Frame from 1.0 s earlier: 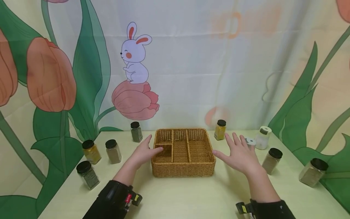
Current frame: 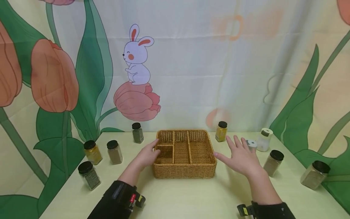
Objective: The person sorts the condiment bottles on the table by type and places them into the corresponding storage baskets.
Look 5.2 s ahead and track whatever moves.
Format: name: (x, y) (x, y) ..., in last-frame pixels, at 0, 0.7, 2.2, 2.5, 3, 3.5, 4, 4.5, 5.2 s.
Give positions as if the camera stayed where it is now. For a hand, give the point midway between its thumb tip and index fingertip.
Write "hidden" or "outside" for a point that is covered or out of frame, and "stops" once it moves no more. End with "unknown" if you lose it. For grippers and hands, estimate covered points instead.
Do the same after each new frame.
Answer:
wicker divided basket: (184, 155) (184, 156) (183, 167) stops
left hand: (159, 142) (159, 143) (155, 155) (155, 155) (153, 153) stops

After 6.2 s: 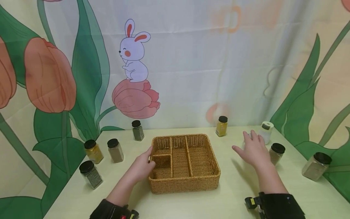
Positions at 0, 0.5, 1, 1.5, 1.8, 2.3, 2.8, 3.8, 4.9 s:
white shaker with blue-gray lid: (244, 148) (244, 148) (244, 148) (246, 153) (246, 153) (246, 153) (244, 149) (234, 140) (224, 135)
right hand: (236, 138) (236, 138) (237, 139) (239, 140) (239, 139) (240, 139) (240, 137) (236, 131) (229, 123)

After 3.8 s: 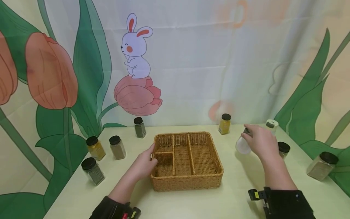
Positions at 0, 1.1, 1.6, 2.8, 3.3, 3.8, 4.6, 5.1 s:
white shaker with blue-gray lid: (244, 142) (238, 135) (231, 132) (212, 128) (207, 129) (202, 130) (200, 135) (200, 139)
right hand: (240, 129) (232, 121) (225, 118) (206, 116) (200, 118) (195, 120) (192, 125) (192, 129)

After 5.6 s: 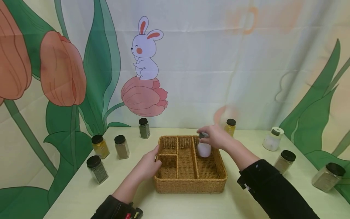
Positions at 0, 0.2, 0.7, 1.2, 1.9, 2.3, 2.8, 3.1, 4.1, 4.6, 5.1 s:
right hand: (197, 136) (197, 136) (196, 139) (197, 139) (198, 136) (203, 129) (213, 122) (219, 121) (237, 116) (248, 119) (259, 125)

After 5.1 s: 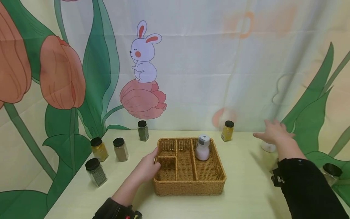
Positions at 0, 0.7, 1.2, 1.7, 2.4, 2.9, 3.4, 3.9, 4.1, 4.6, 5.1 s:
right hand: (256, 126) (262, 133) (262, 135) (262, 136) (261, 135) (265, 133) (262, 134) (260, 135) stops

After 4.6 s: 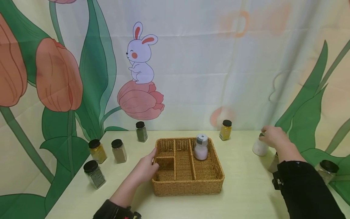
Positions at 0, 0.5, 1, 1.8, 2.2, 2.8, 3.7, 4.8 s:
white shaker with pale green lid: (261, 145) (261, 145) (261, 145) (261, 145) (257, 143) (251, 135) (248, 132) hidden

